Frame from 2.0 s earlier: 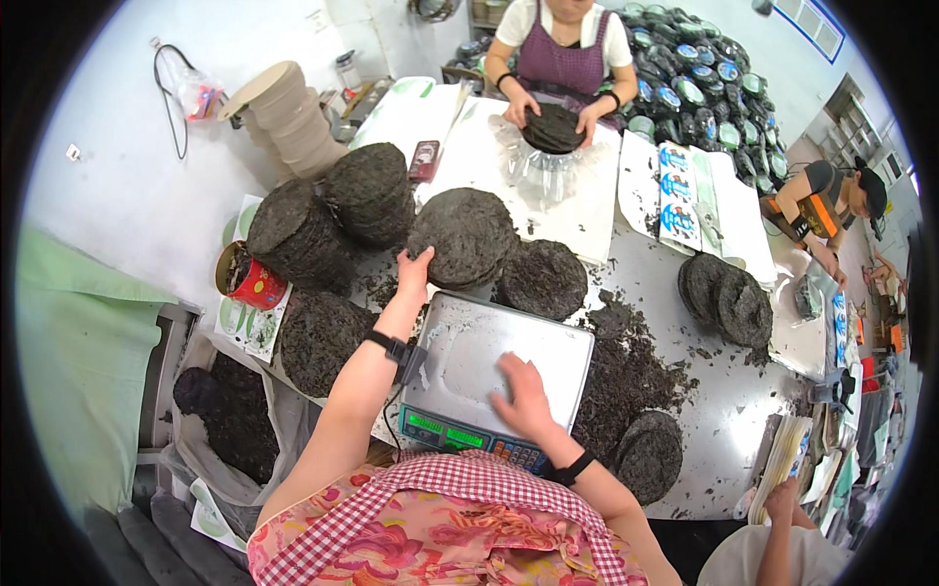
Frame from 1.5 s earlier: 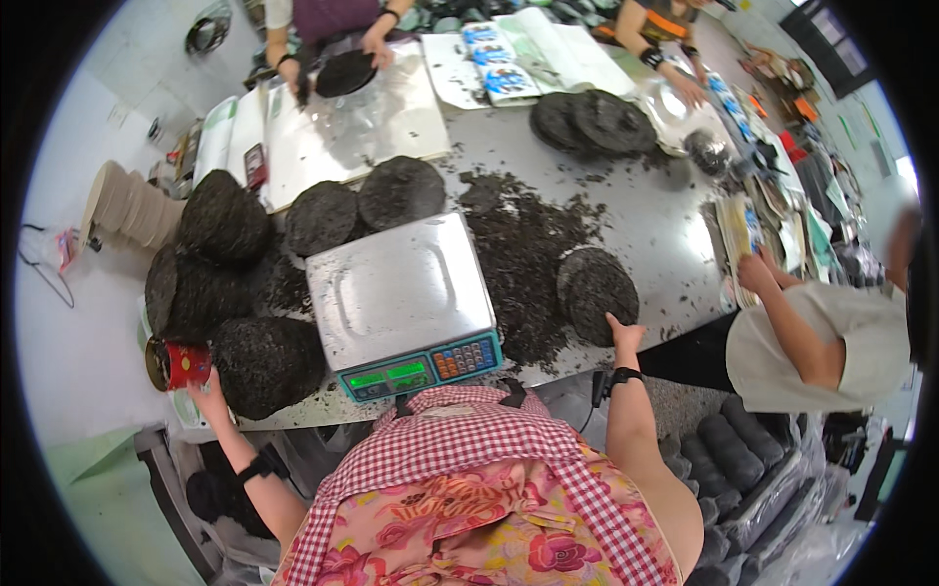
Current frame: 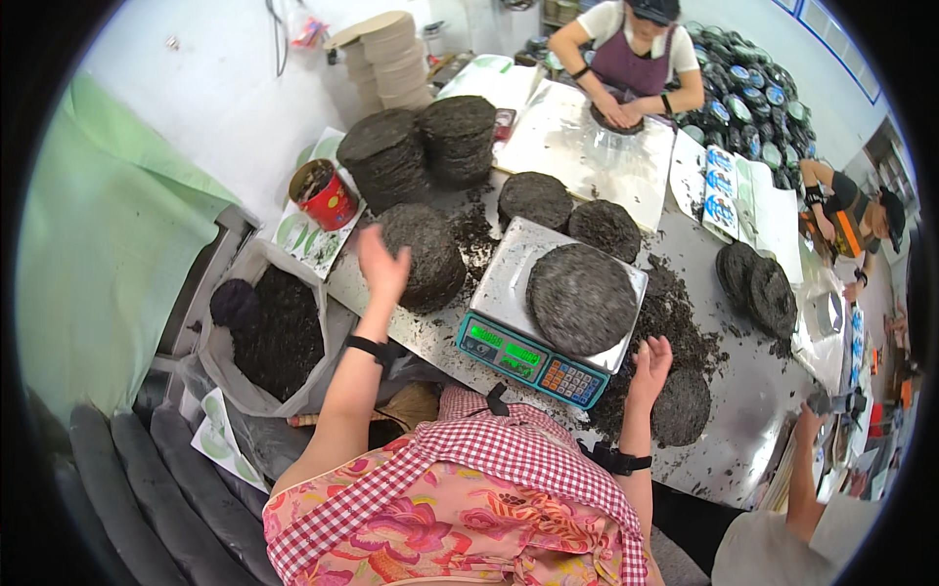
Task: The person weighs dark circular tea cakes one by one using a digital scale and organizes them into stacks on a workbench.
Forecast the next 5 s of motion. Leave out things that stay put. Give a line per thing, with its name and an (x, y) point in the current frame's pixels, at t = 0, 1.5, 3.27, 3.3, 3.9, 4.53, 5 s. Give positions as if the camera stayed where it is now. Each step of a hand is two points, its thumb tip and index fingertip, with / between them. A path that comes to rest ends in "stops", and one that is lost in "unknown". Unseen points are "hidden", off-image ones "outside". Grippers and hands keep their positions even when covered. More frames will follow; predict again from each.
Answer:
short stack of dark round tea cakes: (581, 299) (581, 299) (565, 194) (565, 197) (569, 205) stops
dark round tea cake: (679, 406) (679, 406) (679, 406) (679, 406) (679, 406) (688, 402) (596, 297)
left hand: (405, 253)/(379, 234) (442, 306)/(436, 284) (522, 197)/(516, 192) (522, 199)/(513, 194) (419, 210)/(413, 187) (366, 267)/(356, 258) (384, 264)/(353, 246)
right hand: (643, 347)/(656, 338) (658, 389)/(673, 379) (650, 287)/(645, 274) (656, 287)/(651, 274) (665, 341)/(667, 337) (681, 427)/(699, 439) (659, 368)/(670, 370)

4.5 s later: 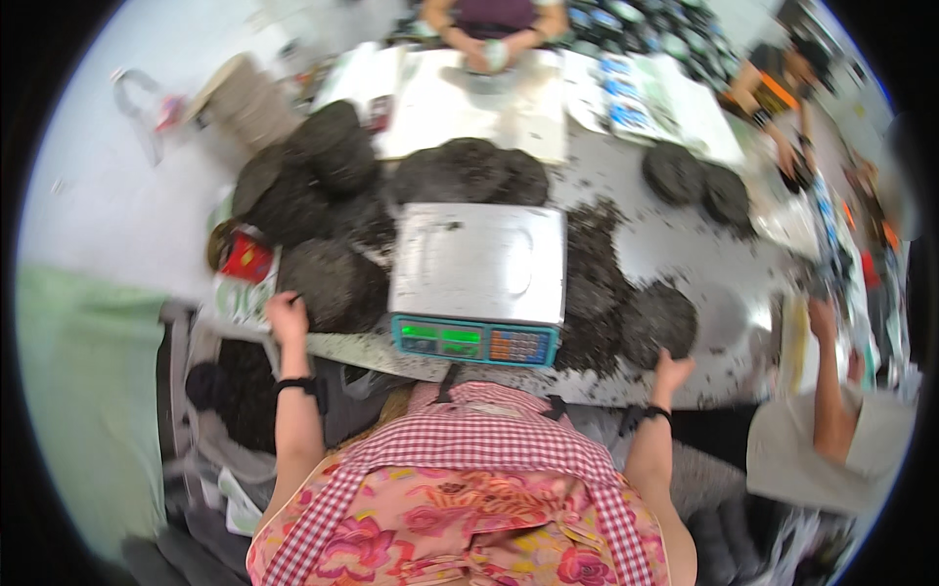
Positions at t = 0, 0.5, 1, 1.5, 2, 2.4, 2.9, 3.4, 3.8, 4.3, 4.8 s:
dark round tea cake: (659, 325) (491, 265) (491, 265) hidden hidden hidden hidden hidden hidden hidden hidden
dark round tea cake: (320, 280) (323, 278) (284, 260) hidden hidden hidden hidden hidden hidden hidden hidden
dark round tea cake: hidden (657, 323) (670, 294) hidden hidden hidden hidden hidden hidden hidden hidden
short stack of dark round tea cakes: hidden hidden hidden (485, 251) (485, 251) (486, 251) (610, 220) (590, 186) stops
short stack of dark round tea cakes: hidden hidden hidden hidden hidden hidden (321, 286) (321, 286) (336, 277) (453, 239) (557, 253)
left hand: (299, 302)/(287, 297) (312, 294)/(280, 287) (271, 287)/(275, 282) (404, 258)/(385, 242) (351, 274)/(345, 258) (432, 216)/(437, 207) (512, 242)/(496, 209) (291, 298)/(275, 298) (321, 285)/(300, 292) (414, 234)/(415, 236) (545, 272)/(547, 236)
right hand: (665, 348)/(688, 355) (615, 301)/(629, 298) (667, 332)/(663, 328) (593, 282)/(607, 275) (619, 291)/(622, 289) (558, 261)/(577, 242) (625, 237)/(638, 230) (595, 220)/(623, 204) (503, 319)/(501, 291) (527, 256)/(512, 250) (582, 266)/(586, 260)

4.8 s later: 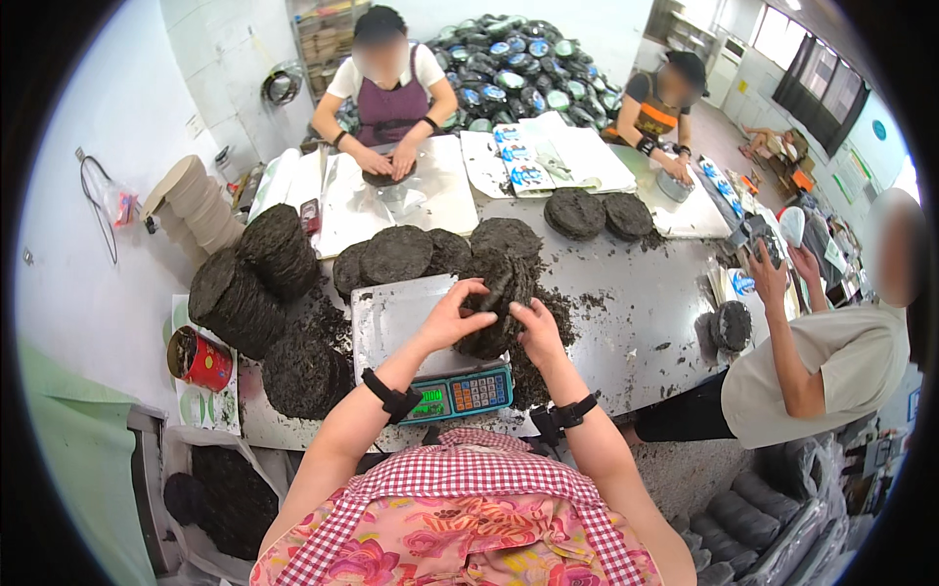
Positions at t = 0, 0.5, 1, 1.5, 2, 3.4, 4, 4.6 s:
short stack of dark round tea cakes: (491, 300) (473, 298) (412, 296) (442, 320) (442, 320) (390, 243) stops
left hand: (486, 314)/(480, 286) (468, 301)/(466, 267) (388, 302)/(374, 279) (332, 352)/(323, 341) (324, 404)/(314, 392) (313, 371)/(313, 358) (294, 351)/(294, 351) (186, 358)/(178, 354)
right hand: (515, 303)/(517, 300) (490, 291)/(497, 284) (545, 293)/(547, 279) (523, 387)/(515, 388) (545, 340)/(541, 313) (432, 256)/(436, 242) (389, 402)/(379, 391) (353, 373)/(345, 359)

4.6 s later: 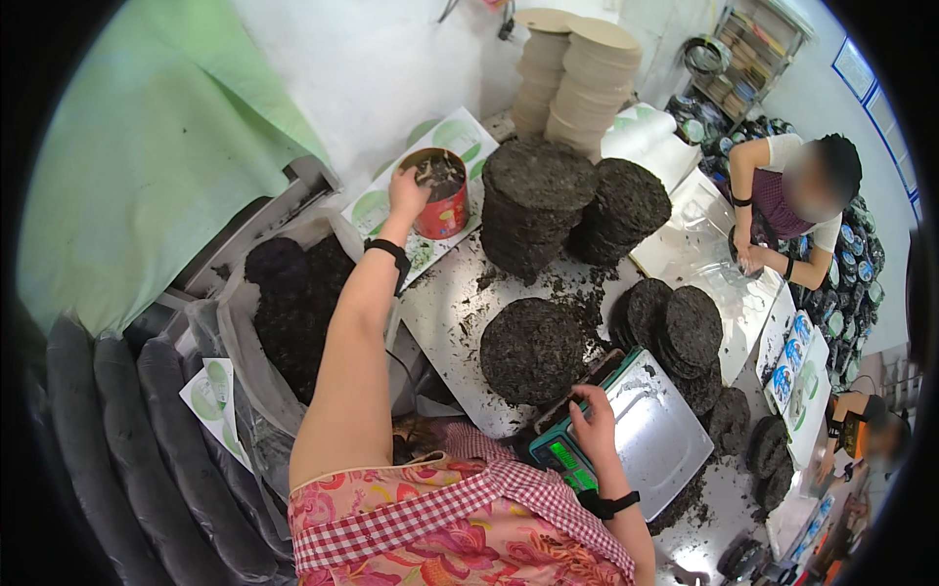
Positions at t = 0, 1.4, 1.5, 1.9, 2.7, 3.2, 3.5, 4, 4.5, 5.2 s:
thick stack of dark round tea cakes: (531, 352) (637, 350) (676, 369) (719, 444) (702, 517) (666, 584) (629, 581) (659, 541) (656, 566) (656, 566)
left hand: (424, 181)/(419, 167) (464, 284)/(449, 265) (504, 311)/(497, 284) (582, 330)/(588, 305) (498, 400)/(493, 370) (516, 429)/(519, 416) (579, 516)/(579, 491) (663, 508)/(676, 496) (680, 530)/(702, 507) (681, 539)/(700, 527)
right hand: (571, 407)/(578, 387) (667, 396)/(646, 377) (700, 416)/(681, 393) (727, 481)/(719, 455) (689, 552)/(685, 531) outside outside (628, 571)/(619, 566) (661, 579)/(668, 579) (692, 541)/(696, 533)

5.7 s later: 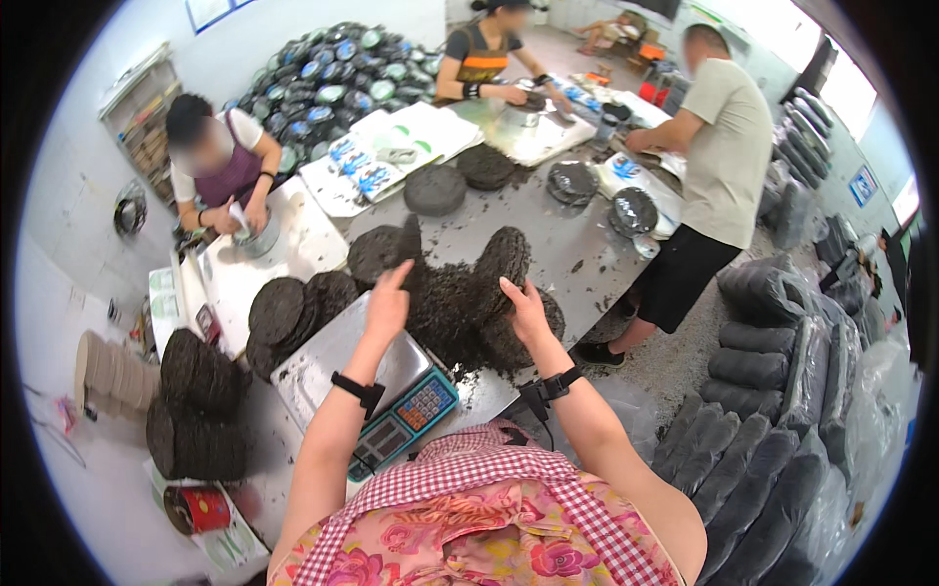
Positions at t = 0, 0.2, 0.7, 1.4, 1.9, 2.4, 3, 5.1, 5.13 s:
short stack of dark round tea cakes: (497, 274) (481, 272) (441, 282) (430, 199) stops
left hand: (412, 294)/(415, 262) (476, 305)/(464, 277) (399, 310)/(389, 291) (271, 468)/(267, 460) (286, 416)/(283, 409) (278, 465)/(271, 458) (288, 412)/(285, 404) (296, 361)/(289, 347) (299, 361)/(293, 348)
right hand: (505, 284)/(509, 278) (488, 290)/(492, 282) (462, 292)/(464, 280) (532, 312)/(551, 287) (542, 312)/(557, 289) (450, 291)/(473, 279) (383, 315)/(379, 303) (503, 274)/(512, 262) (520, 281)/(535, 269)

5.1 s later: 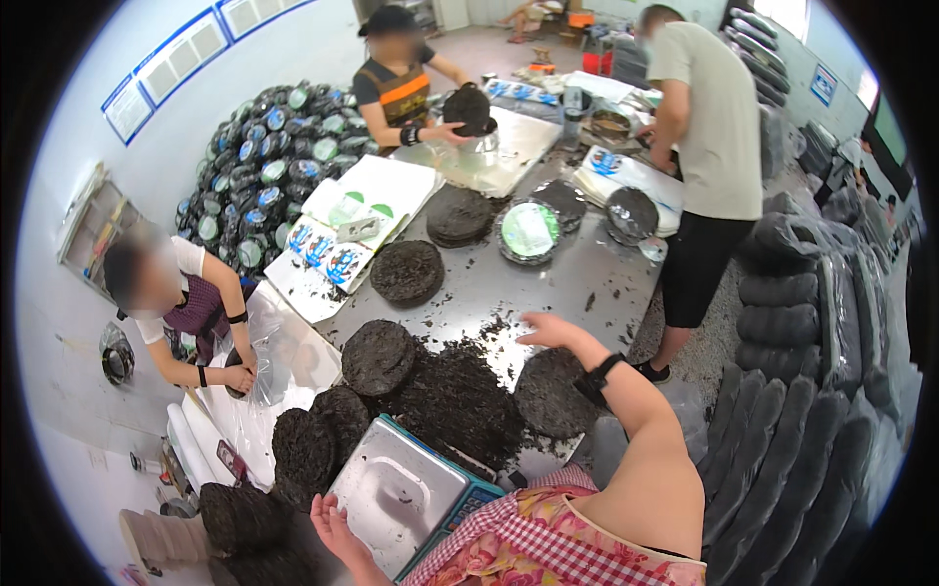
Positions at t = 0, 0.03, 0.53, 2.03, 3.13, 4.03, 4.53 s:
thick stack of dark round tea cakes: (558, 391) (558, 391) (544, 390) (558, 460) (539, 411) (546, 394) (548, 390)
short stack of dark round tea cakes: hidden hidden hidden hidden hidden (435, 400) (384, 495)
left hand: (330, 509)/(318, 495) (333, 509)/(321, 495) (399, 464)/(392, 443) (504, 504)/(507, 472) (523, 425)/(504, 400) (385, 437)/(375, 431) (360, 522)/(343, 521)
right hand: (515, 345)/(520, 323) (535, 344)/(547, 321) (568, 389)/(570, 388) (621, 487)/(624, 466) (539, 420)/(554, 391) (586, 392)/(578, 389) (569, 399)/(586, 381)

